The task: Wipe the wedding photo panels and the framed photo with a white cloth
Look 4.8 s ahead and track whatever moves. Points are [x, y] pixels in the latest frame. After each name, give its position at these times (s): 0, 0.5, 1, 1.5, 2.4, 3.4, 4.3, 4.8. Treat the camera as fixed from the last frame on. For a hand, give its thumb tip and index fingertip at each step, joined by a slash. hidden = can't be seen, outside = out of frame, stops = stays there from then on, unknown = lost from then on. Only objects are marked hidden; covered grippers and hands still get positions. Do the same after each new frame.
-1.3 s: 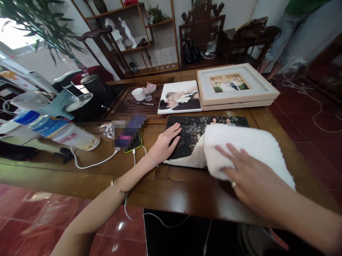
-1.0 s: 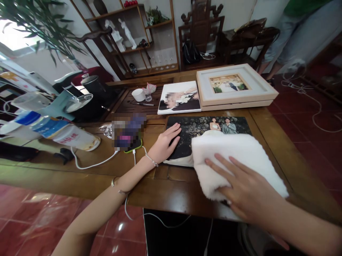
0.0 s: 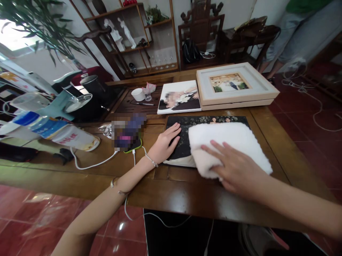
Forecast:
white fluffy cloth: [227, 148] [230, 134] [218, 140] [224, 139] [206, 135] [193, 116] [258, 145] [257, 122]
left hand: [180, 137]/[185, 130] [180, 138]/[185, 130] [180, 138]/[185, 130] [180, 138]/[185, 129] [175, 131]/[178, 119] [179, 137]/[185, 133] [180, 137]/[184, 129] [180, 137]/[185, 130]
right hand: [221, 172]/[212, 169] [222, 156]/[213, 152] [212, 161]/[206, 161] [212, 161]/[205, 156] [196, 156]/[189, 153] [185, 128]/[177, 129] [254, 169]/[242, 169] [255, 136]/[245, 136]

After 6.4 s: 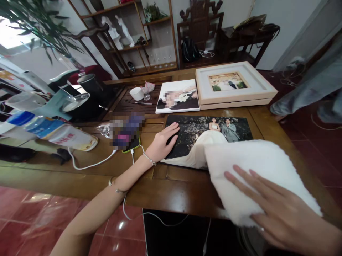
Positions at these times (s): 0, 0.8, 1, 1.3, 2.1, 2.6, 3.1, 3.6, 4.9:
white fluffy cloth: [259, 179] [238, 127] [230, 163] [231, 141] [223, 156] [226, 125] [217, 140] [213, 138] [220, 149]
right hand: [251, 205]/[259, 218] [230, 147]/[222, 143] [218, 187]/[216, 185] [224, 164]/[214, 159] [215, 181]/[210, 179] [218, 144]/[209, 140] [211, 164]/[203, 158] [201, 161]/[196, 154] [213, 175]/[199, 164]

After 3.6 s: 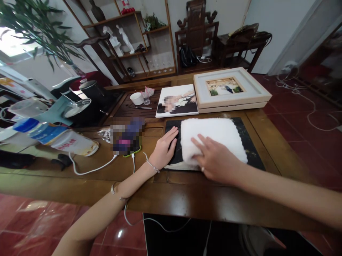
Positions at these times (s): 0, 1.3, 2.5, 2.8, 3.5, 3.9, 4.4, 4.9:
white fluffy cloth: [212, 141] [218, 151] [244, 116] [253, 158] [239, 120] [245, 156] [240, 125] [229, 164]
right hand: [201, 163]/[195, 157] [213, 177]/[198, 167] [246, 125]/[242, 133] [243, 174]/[232, 171] [241, 133]/[232, 135] [240, 184]/[233, 184] [237, 142]/[228, 142] [229, 194]/[220, 193]

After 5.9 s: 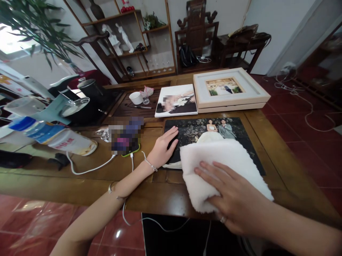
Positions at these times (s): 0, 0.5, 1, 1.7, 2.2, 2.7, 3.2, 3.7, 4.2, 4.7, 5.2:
white fluffy cloth: [222, 173] [214, 121] [216, 172] [206, 133] [220, 150] [185, 122] [229, 122] [245, 156] [239, 127] [248, 156] [235, 134]
right hand: [214, 210]/[206, 198] [203, 135]/[195, 132] [209, 208]/[201, 200] [197, 152]/[188, 150] [221, 172]/[209, 176] [183, 123]/[182, 127] [231, 123]/[232, 127] [242, 187]/[239, 191] [235, 141]/[230, 143] [239, 187]/[235, 188] [233, 150]/[230, 153]

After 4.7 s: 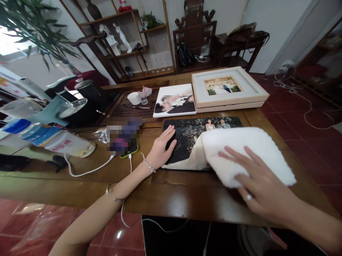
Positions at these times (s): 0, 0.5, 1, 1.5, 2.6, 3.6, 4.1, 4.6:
white fluffy cloth: [247, 156] [233, 134] [240, 139] [231, 138] [218, 126] [208, 129] [209, 145] [215, 136]
right hand: [238, 187]/[234, 188] [232, 150]/[229, 153] [239, 159]/[238, 163] [229, 157]/[222, 159] [209, 144]/[202, 141] [199, 145]/[192, 143] [197, 171]/[192, 169] [202, 159]/[196, 156]

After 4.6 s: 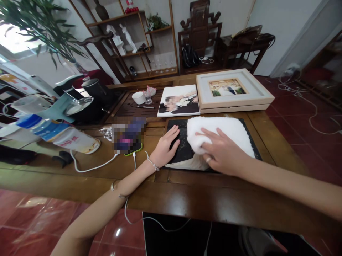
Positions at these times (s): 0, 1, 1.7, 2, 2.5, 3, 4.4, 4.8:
white fluffy cloth: [220, 137] [226, 145] [197, 120] [238, 120] [243, 169] hidden [245, 130] [237, 175]
right hand: [207, 159]/[200, 156] [218, 165]/[207, 163] [193, 122]/[194, 126] [237, 123]/[243, 127] [238, 200]/[235, 202] unknown

